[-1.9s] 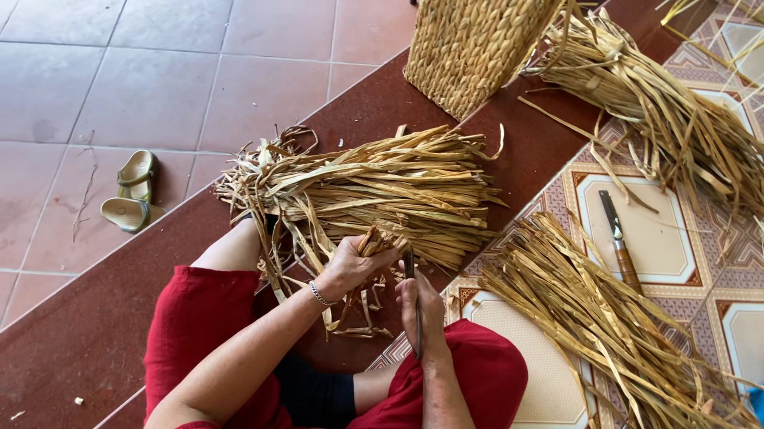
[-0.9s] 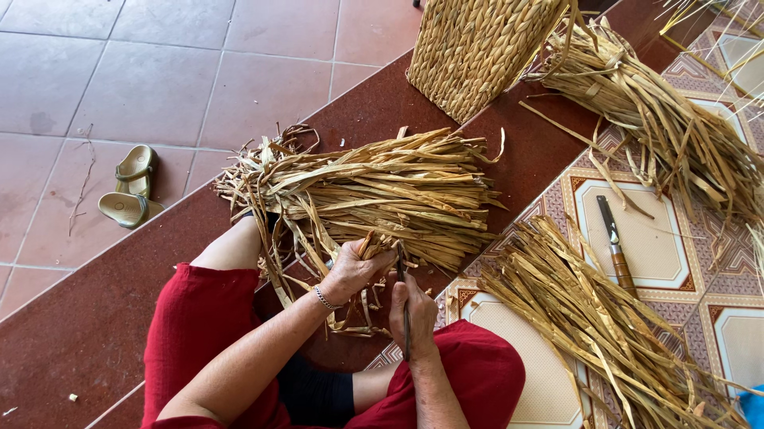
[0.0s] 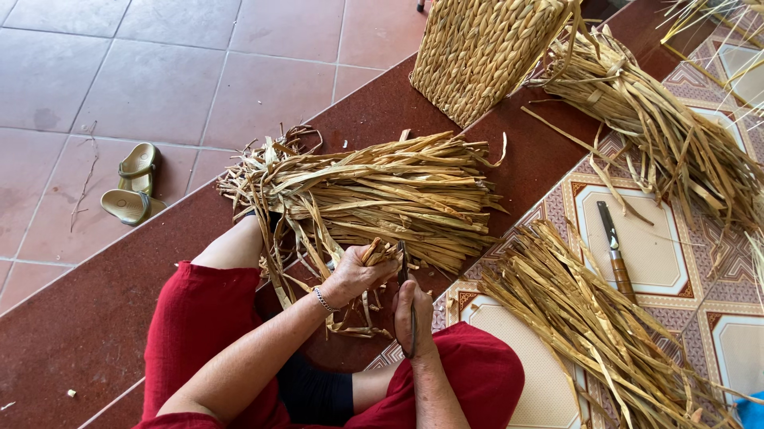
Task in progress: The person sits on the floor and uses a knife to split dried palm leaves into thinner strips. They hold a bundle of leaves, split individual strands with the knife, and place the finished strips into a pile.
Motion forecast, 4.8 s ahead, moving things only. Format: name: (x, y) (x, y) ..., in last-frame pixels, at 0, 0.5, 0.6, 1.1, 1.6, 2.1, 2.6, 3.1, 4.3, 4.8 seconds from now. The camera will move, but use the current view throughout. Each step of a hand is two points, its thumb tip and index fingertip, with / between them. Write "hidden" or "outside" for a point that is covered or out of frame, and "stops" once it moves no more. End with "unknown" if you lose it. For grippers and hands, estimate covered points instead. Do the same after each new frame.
dark metal scissors: (407, 292) (417, 262) (417, 261) (414, 262) (414, 262) (414, 262) (414, 262) (414, 262) (414, 262) (423, 262)
bunch of long dried leaf strips: (328, 262) (336, 272) (335, 284) (347, 287) (398, 311) (452, 339) (450, 353) (428, 344) (268, 275) (270, 266)
left hand: (397, 263)/(398, 268) (423, 330)/(431, 315) (430, 359)/(436, 340) (460, 342)/(458, 328) outside/(545, 411) (388, 310)/(393, 293) (396, 356)/(415, 319) (365, 257)/(380, 260) (265, 134)/(276, 129) (330, 211)/(337, 215)
right hand: (414, 281)/(396, 296) (405, 274)/(431, 254) (410, 277)/(433, 252) (420, 283)/(445, 253) (480, 360)/(461, 333) (516, 349)/(498, 335) (575, 422)/(553, 405) outside/(531, 421) (307, 388)/(282, 390) (420, 280)/(435, 269)

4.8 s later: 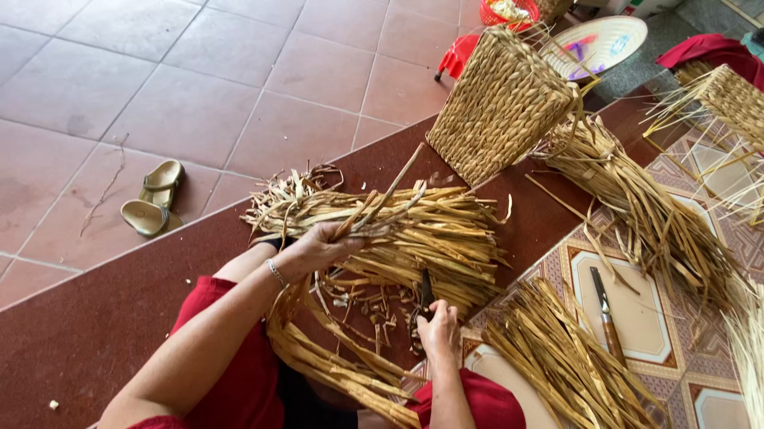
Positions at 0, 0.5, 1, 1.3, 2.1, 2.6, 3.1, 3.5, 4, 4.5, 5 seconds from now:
dark metal scissors: (426, 300) (429, 301) (422, 280) (418, 273) (422, 271) (411, 273) (406, 281) (405, 275) (403, 280) (436, 270) (442, 268)
bunch of long dried leaf strips: (298, 286) (297, 284) (294, 292) (293, 291) (295, 286) (293, 293) (292, 299) stops
left hand: (359, 242)/(364, 246) (358, 245)/(362, 246) (358, 249)/(363, 248) (357, 249)/(363, 248) (349, 262)/(355, 262) (351, 257)/(358, 256) (357, 265)/(361, 265) (361, 267)/(365, 262) (367, 270)/(370, 260) (358, 276)/(369, 264) (358, 256)/(358, 260)
right hand: (421, 318)/(436, 308) (424, 310)/(440, 308) (425, 285)/(414, 258) (415, 280)/(407, 257) (423, 277)/(405, 258) (394, 288)/(409, 252) (398, 288)/(400, 268) (398, 291)/(405, 257) (394, 285)/(393, 266) (435, 271)/(424, 253) (448, 271)/(425, 257)

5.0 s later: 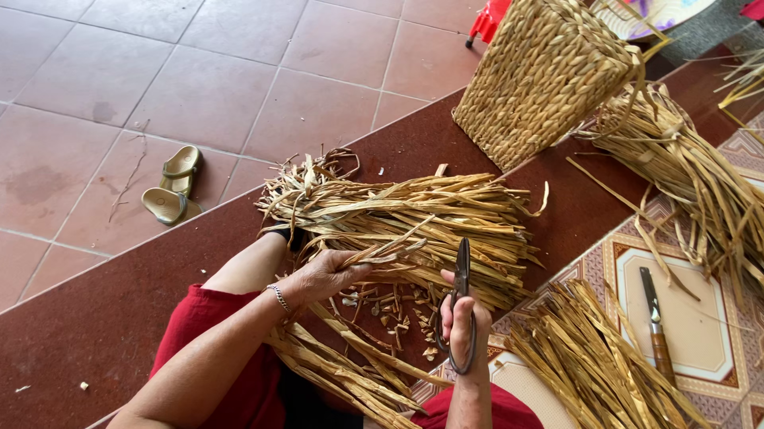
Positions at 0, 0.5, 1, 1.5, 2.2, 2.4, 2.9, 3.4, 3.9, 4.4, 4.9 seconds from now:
dark metal scissors: (461, 298) (408, 306) (425, 307) (409, 306) (404, 305) stops
left hand: (366, 271)/(368, 273) (364, 261)/(374, 260) (367, 266)/(377, 261) (357, 250)/(361, 261) (364, 263)/(368, 266) (365, 263)/(367, 266) (369, 265)/(369, 267) (368, 265)/(373, 266) (368, 268)/(373, 271) stops
right hand: (468, 302)/(443, 275) (424, 308)/(393, 288) (438, 306)/(404, 290) (401, 305)/(397, 283) (393, 308)/(399, 280) (402, 306)/(393, 288) (386, 306)/(396, 280) (385, 303)/(402, 278) (388, 304)/(401, 281) (417, 298)/(383, 295) (419, 297)/(381, 293)

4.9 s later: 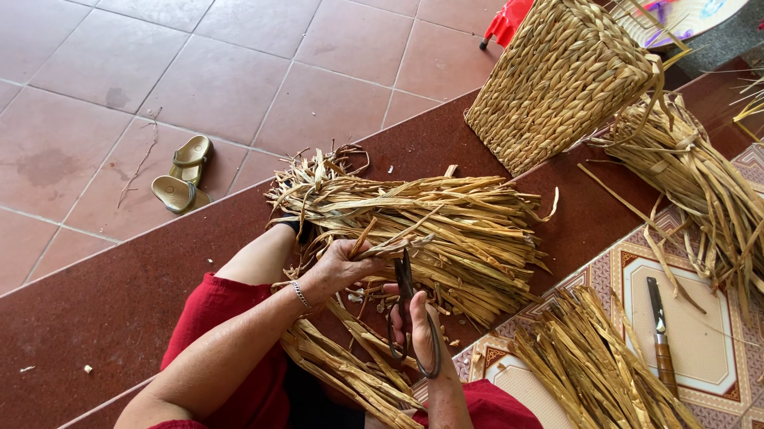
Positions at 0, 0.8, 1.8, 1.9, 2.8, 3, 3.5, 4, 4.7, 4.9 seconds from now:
dark metal scissors: (407, 305) (408, 310) (455, 288) (461, 282) (461, 282) (461, 282) (461, 282) (461, 282) (462, 294) (469, 302)
bunch of long dried leaf strips: (310, 319) (314, 319) (328, 278) (324, 282) outside outside outside hidden hidden hidden
left hand: (380, 264)/(384, 264) (385, 268)/(390, 266) (358, 220)/(365, 216) (358, 225)/(371, 226) (493, 354)/(529, 274) (441, 309)/(464, 274) (391, 295)/(403, 284) (383, 260)/(388, 257) (391, 219)/(399, 176) (390, 225)/(396, 181)
right hand: (427, 294)/(387, 288) (432, 298)/(389, 303) (434, 296)/(475, 277) (420, 313)/(451, 273) outside outside outside (572, 399)/(580, 398) (451, 314)/(467, 305) (453, 308)/(477, 312)

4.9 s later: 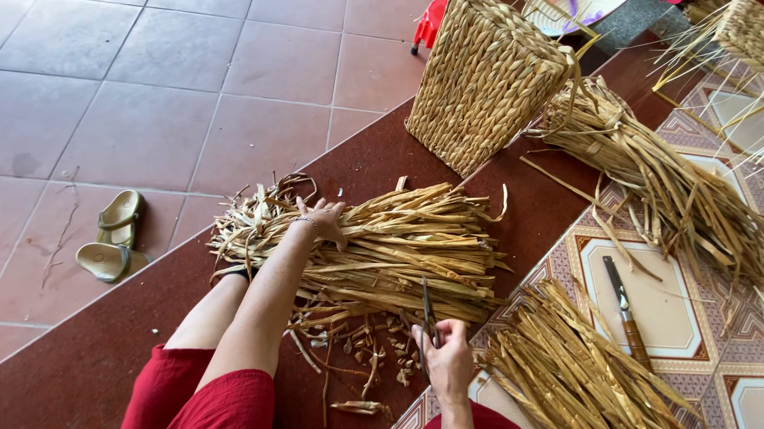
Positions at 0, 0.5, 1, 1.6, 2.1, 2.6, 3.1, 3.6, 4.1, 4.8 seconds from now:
dark metal scissors: (429, 324) (497, 334) (517, 351) (483, 330) (427, 330) (392, 352) (398, 349) (400, 351) (432, 330) (434, 334)
small handful of dried leaf strands: (364, 217) (338, 227) (318, 334) (347, 299) (365, 285) (340, 330) (343, 332) (343, 337) (349, 304) (368, 313)
left hand: (341, 253)/(342, 206) (343, 239)/(336, 240) (303, 347)/(316, 324) (377, 276)/(370, 267) (401, 278)/(398, 270) (375, 306)/(375, 306) (377, 307)/(379, 311) (383, 312)/(383, 320) (376, 306)/(363, 295) (371, 319)/(381, 306)
right hand: (416, 330)/(441, 329) (481, 320)/(489, 318) (506, 325)/(512, 325) (483, 314)/(475, 300) (433, 318)/(414, 299) (389, 346)/(379, 318) (394, 344)/(389, 317) (399, 346)/(392, 321) (436, 315)/(420, 306) (434, 319)/(423, 299)

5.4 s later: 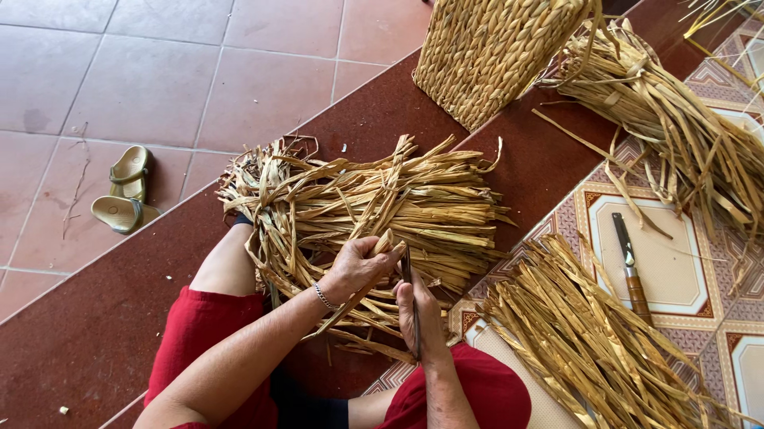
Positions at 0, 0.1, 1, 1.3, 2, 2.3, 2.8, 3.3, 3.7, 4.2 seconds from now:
dark metal scissors: (409, 296) (406, 296) (405, 295) (427, 283) (429, 281) (428, 283) (427, 281) (407, 291) stops
small handful of dried leaf strands: (361, 280) (357, 281) (360, 286) (344, 273) (334, 247) (345, 258) (373, 272) (363, 271) stops
left hand: (397, 252)/(395, 260) (396, 252)/(392, 259) (392, 260)/(392, 264) (371, 230)/(376, 236) (368, 214)/(371, 213) (370, 258)/(373, 255) (407, 265)/(403, 258) (393, 253)/(392, 251) stops
right hand: (406, 285)/(403, 263) (403, 287)/(397, 266) (411, 289)/(393, 283) (435, 277)/(413, 263) (429, 270)/(418, 265) (421, 268)/(410, 260) (398, 280)/(407, 265) (399, 286)/(394, 262) (404, 283)/(400, 263) (404, 288)/(394, 268)

